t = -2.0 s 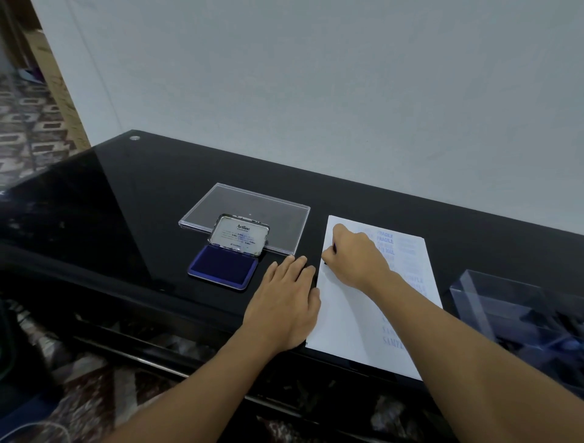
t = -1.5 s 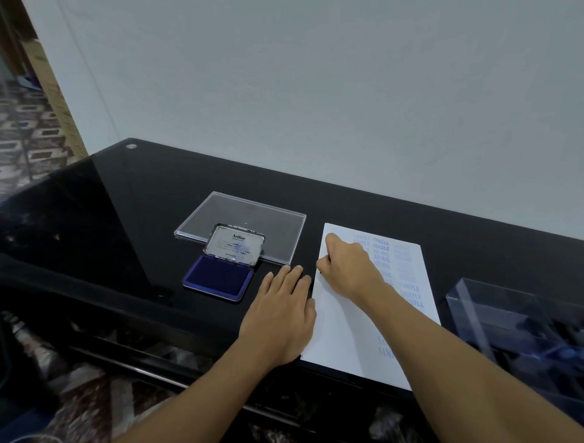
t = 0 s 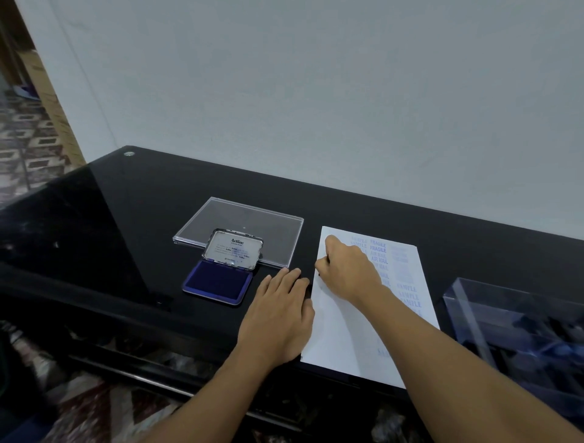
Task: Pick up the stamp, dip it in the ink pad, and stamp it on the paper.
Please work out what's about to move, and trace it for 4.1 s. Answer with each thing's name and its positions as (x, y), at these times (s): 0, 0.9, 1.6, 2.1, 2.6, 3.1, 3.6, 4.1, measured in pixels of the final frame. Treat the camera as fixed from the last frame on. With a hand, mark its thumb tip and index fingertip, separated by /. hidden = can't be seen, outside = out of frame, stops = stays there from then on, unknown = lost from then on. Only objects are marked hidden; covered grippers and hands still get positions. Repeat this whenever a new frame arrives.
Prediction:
purple-handled rubber stamp: (327, 261) (359, 226) (330, 246) (237, 257) (208, 263) (205, 266) (205, 264) (205, 261)
left hand: (307, 296)/(307, 273) (308, 294)/(307, 273) (251, 274)/(255, 260) (167, 269)/(164, 254) (169, 274)/(166, 255) stops
right hand: (326, 257)/(331, 260) (351, 221)/(362, 217) (321, 243)/(331, 245) (224, 255)/(237, 252) (203, 259)/(211, 261) (202, 260)/(206, 261) stops

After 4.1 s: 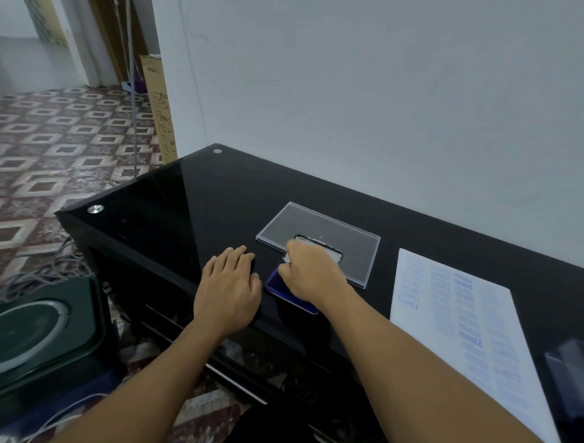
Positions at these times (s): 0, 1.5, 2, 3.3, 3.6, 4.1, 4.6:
purple-handled rubber stamp: (289, 265) (367, 271) (440, 284) (411, 296) stops
left hand: (253, 271)/(251, 253) (316, 267)/(315, 254) (382, 297)/(380, 281) (381, 325)/(379, 303) (386, 327)/(378, 304) (389, 331)/(377, 302) (392, 332)/(377, 301)
right hand: (285, 261)/(291, 263) (362, 262)/(372, 270) (432, 275)/(446, 286) (407, 290)/(420, 297) (407, 290)/(419, 298) (405, 291)/(412, 294) (408, 292)/(414, 295)

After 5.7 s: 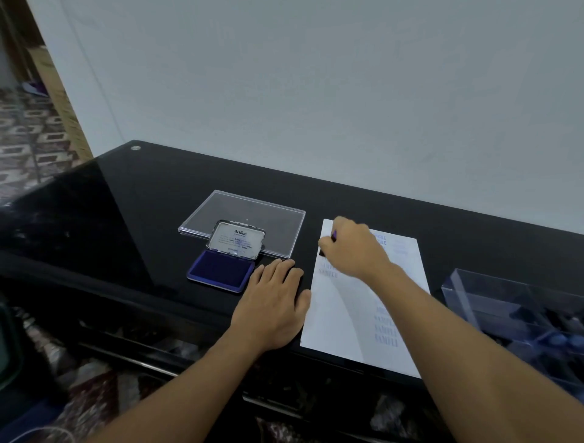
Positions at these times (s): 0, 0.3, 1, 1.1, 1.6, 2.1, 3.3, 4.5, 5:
purple-handled rubber stamp: (331, 242) (346, 221) (358, 242) (370, 250) (493, 276) (526, 300) hidden hidden (530, 336)
purple-handled rubber stamp: hidden hidden hidden hidden hidden hidden hidden (546, 321) (387, 274)
left hand: (306, 289)/(301, 270) (305, 289)/(302, 271) (304, 284)/(303, 269) (300, 283)/(301, 271) (410, 275)/(403, 259) (485, 308)/(472, 281) (491, 319)/(478, 288) (453, 328)/(441, 286) (300, 288)/(292, 254)
right hand: (329, 237)/(339, 243) (341, 216)/(353, 222) (353, 233)/(364, 242) (365, 239)/(376, 251) (485, 271)/(496, 277) (511, 293)/(526, 297) (523, 310)/(522, 317) (536, 319)/(551, 322) (377, 275)/(391, 276)

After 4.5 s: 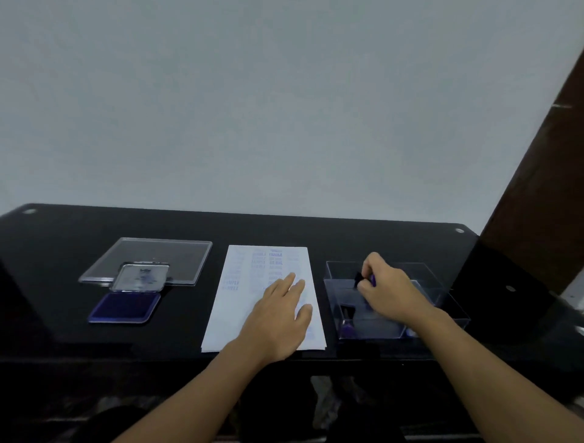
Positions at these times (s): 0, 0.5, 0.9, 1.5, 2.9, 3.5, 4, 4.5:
purple-handled rubber stamp: (367, 280) (257, 273) (167, 277) (108, 283) (103, 289) (103, 290) (121, 281) (204, 265)
left hand: (308, 301)/(303, 274) (191, 300)/(185, 275) (90, 309)/(84, 290) (70, 310)/(65, 295) (71, 310)/(66, 296) (72, 311)/(67, 297) (73, 309)/(68, 296) (150, 284)/(151, 275)
right hand: (363, 281)/(368, 280) (251, 275)/(260, 273) (160, 280)/(168, 279) (99, 289)/(111, 282) (102, 288)/(108, 284) (99, 289)/(107, 286) (113, 278)/(122, 279) (199, 261)/(208, 264)

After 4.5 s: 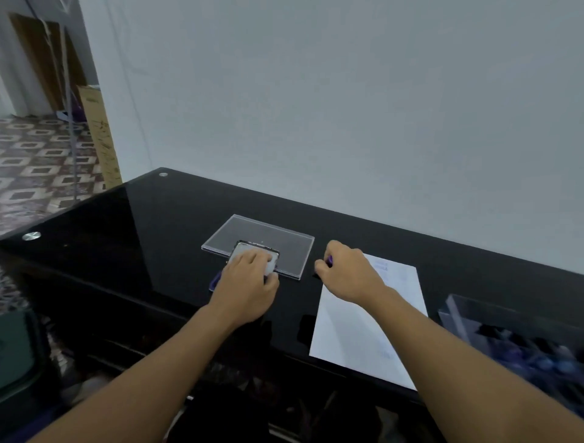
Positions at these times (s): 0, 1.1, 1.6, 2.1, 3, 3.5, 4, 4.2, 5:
purple-handled rubber stamp: (326, 266) (365, 298) (361, 300) (361, 300) (363, 299) (387, 261) (391, 264) (390, 264) (264, 263)
left hand: (271, 271)/(270, 261) (319, 312)/(316, 295) (319, 314)/(315, 300) (320, 316)/(314, 300) (318, 313)/(316, 298) (316, 310)/(316, 296) (317, 310)/(317, 295) (314, 308)/(315, 293) (195, 265)/(191, 255)
right hand: (320, 260)/(331, 266) (360, 292)/(369, 296) (361, 292)/(368, 297) (362, 292)/(368, 298) (363, 292)/(370, 297) (382, 256)/(392, 258) (386, 259)/(396, 262) (384, 258)/(394, 262) (255, 264)/(266, 266)

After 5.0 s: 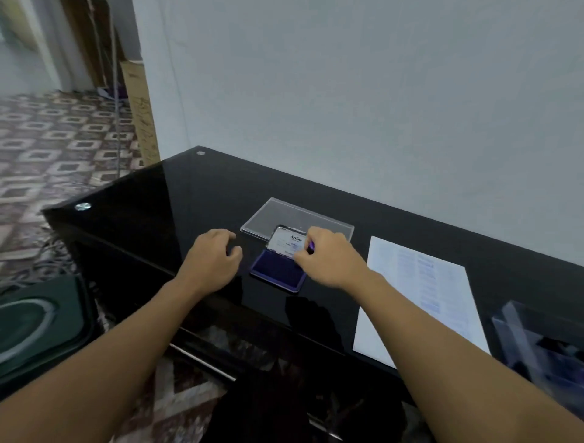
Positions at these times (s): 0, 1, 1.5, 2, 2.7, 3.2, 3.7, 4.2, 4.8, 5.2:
purple-handled rubber stamp: (308, 250) (277, 258) (276, 259) (276, 261) (330, 270) (418, 292) (418, 299) (410, 300) (407, 304) (406, 303)
left hand: (236, 247)/(231, 237) (236, 257)/(233, 248) (236, 257)/(232, 246) (236, 257)/(232, 246) (280, 255)/(276, 240) (359, 292)/(357, 274) (365, 298)/(363, 283) stops
right hand: (299, 251)/(311, 254) (277, 252)/(281, 256) (278, 255)/(281, 255) (277, 254)/(279, 255) (324, 259)/(335, 266) (412, 278)/(423, 294) (413, 289)/(423, 300) (405, 291)/(416, 299) (408, 296)/(415, 303) (403, 293)/(410, 299)

